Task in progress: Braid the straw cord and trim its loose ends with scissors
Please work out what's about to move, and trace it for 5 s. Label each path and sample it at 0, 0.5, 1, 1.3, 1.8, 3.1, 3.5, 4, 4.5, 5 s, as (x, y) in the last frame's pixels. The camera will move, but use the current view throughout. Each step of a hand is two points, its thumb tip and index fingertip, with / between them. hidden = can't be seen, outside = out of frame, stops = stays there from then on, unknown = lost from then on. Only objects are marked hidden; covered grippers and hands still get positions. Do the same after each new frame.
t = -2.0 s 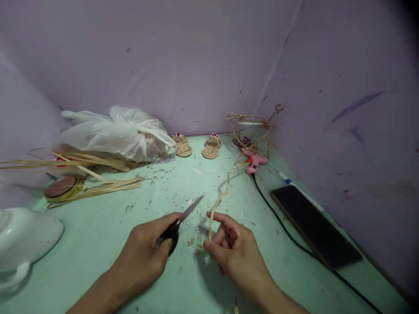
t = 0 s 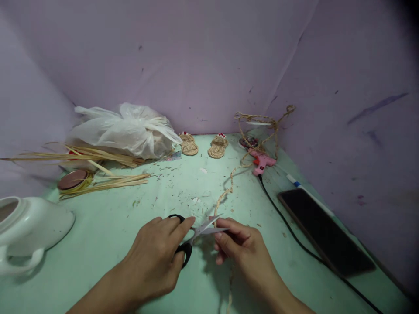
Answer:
black-handled scissors: (196, 232) (192, 229) (192, 228) (195, 230) (190, 228) (200, 240) (194, 232) (189, 235) (184, 227) (193, 233)
braided straw cord: (217, 218) (212, 221) (215, 219) (216, 218) (202, 228) (209, 230) (218, 227) (220, 225) (220, 227) (218, 224)
left hand: (176, 247)/(194, 221) (171, 244)/(193, 218) (174, 245)/(196, 222) (175, 246)/(194, 219) (200, 242)/(196, 222) (206, 265)/(207, 243) (188, 255)/(196, 229) (172, 242)/(193, 222) (169, 239)/(190, 219) (174, 243)/(196, 221)
right hand: (211, 230)/(206, 223) (210, 234)/(203, 236) (212, 229)/(205, 223) (213, 228)/(207, 218) (189, 269)/(193, 259) (205, 242)/(210, 223) (213, 233)/(216, 210) (212, 238)/(217, 201) (213, 239)/(215, 204) (205, 255)/(206, 213)

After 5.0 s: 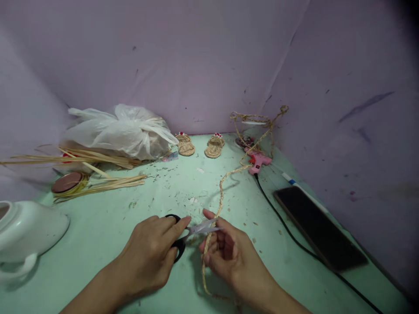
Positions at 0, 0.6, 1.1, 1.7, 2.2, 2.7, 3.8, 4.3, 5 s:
black-handled scissors: (189, 233) (185, 231) (199, 236) (191, 234) (195, 238) (192, 234) (188, 238) (183, 244) (185, 252)
braided straw cord: (213, 223) (214, 223) (207, 229) (212, 226) (213, 232) (209, 230) (221, 225) (219, 226) (215, 230)
left hand: (170, 244)/(192, 221) (167, 240)/(191, 221) (192, 254)/(202, 232) (206, 254)/(198, 232) (206, 263)/(201, 239) (205, 254)/(199, 223) (165, 246)/(191, 226) (155, 256)/(191, 235) (154, 273)/(187, 238)
right hand: (201, 255)/(202, 212) (203, 253)/(201, 212) (192, 266)/(189, 232) (214, 217)/(214, 226) (212, 223)/(213, 230) (212, 224)/(209, 233) (220, 226)/(225, 232) (219, 232)/(221, 238) (212, 237)/(216, 244)

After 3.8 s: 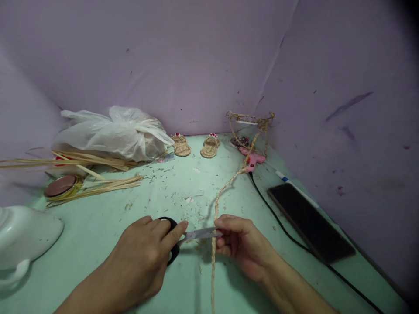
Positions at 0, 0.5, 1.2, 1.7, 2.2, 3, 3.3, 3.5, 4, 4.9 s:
black-handled scissors: (184, 237) (179, 243) (181, 251) (179, 249) (182, 243) (189, 235) (188, 235) (188, 236) (186, 239) (191, 242)
braided straw cord: (215, 222) (213, 224) (210, 228) (208, 230) (206, 227) (204, 224) (204, 224) (204, 224) (205, 225) (206, 226)
left hand: (161, 246)/(186, 225) (151, 255)/(187, 234) (151, 273)/(183, 237) (148, 269)/(180, 244) unknown
right hand: (215, 223)/(220, 229) (213, 229)/(216, 235) (207, 234)/(211, 242) (206, 236)/(210, 244) (203, 230)/(207, 238) (203, 240)/(200, 233) (201, 238)/(199, 232) (199, 242)/(198, 234) (200, 239)/(200, 237) (201, 232)/(200, 230)

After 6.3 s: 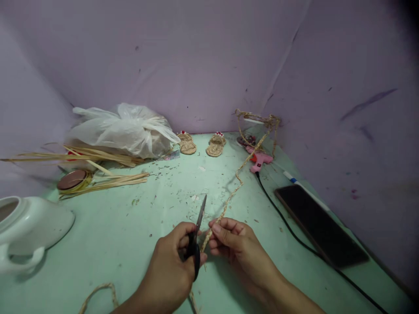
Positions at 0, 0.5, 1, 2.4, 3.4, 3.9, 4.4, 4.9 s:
black-handled scissors: (195, 235) (190, 233) (189, 237) (195, 233) (186, 240) (176, 219) (194, 238) (197, 240)
left hand: (204, 254)/(202, 238) (171, 251)/(195, 226) (169, 253)/(196, 231) (197, 257)/(200, 236) (163, 254)/(191, 230) (179, 238)/(185, 222) (208, 260)/(203, 237) (208, 265)/(205, 245)
right hand: (211, 224)/(211, 230) (218, 217)/(215, 220) (216, 223)/(213, 222) (212, 225)/(213, 233) (220, 218)/(217, 226) (215, 221)/(212, 230) (207, 230)/(209, 231) (214, 223)/(215, 225)

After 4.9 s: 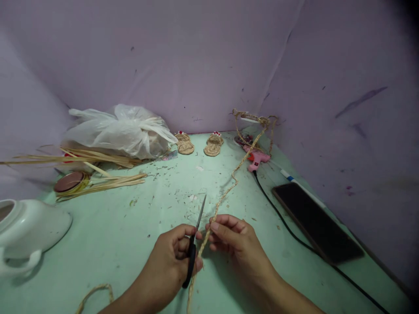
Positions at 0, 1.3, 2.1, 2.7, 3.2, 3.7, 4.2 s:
black-handled scissors: (194, 239) (186, 230) (192, 228) (190, 229) (184, 226) (178, 221) (191, 233)
left hand: (205, 264)/(202, 244) (202, 244)/(195, 232) (174, 246)/(191, 217) (172, 245)/(193, 218) (174, 245)/(191, 226) (187, 237)/(186, 220) (199, 252)/(197, 233)
right hand: (210, 222)/(211, 224) (209, 222)/(207, 228) (208, 227)/(202, 230) (209, 229)/(208, 245) (212, 225)/(202, 221) (208, 223)/(204, 220) (206, 225)/(203, 227)

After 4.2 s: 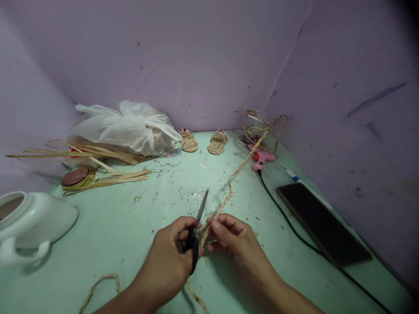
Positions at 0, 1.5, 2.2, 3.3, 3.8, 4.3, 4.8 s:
black-handled scissors: (195, 229) (200, 230) (197, 237) (186, 225) (188, 226) (194, 231) (197, 233)
braided straw cord: (211, 223) (220, 217) (218, 222) (218, 222) (217, 223) (214, 224) (214, 221)
left hand: (204, 249)/(201, 230) (177, 246)/(202, 220) (173, 246)/(207, 223) (187, 245)/(195, 226) (196, 247)/(197, 230) (212, 253)/(203, 232) (212, 254)/(203, 233)
right hand: (211, 222)/(208, 224) (220, 221)/(217, 219) (222, 236)/(218, 231) (215, 226)/(217, 229) (216, 223)/(216, 226) (209, 232)/(212, 237) (212, 227)/(212, 222)

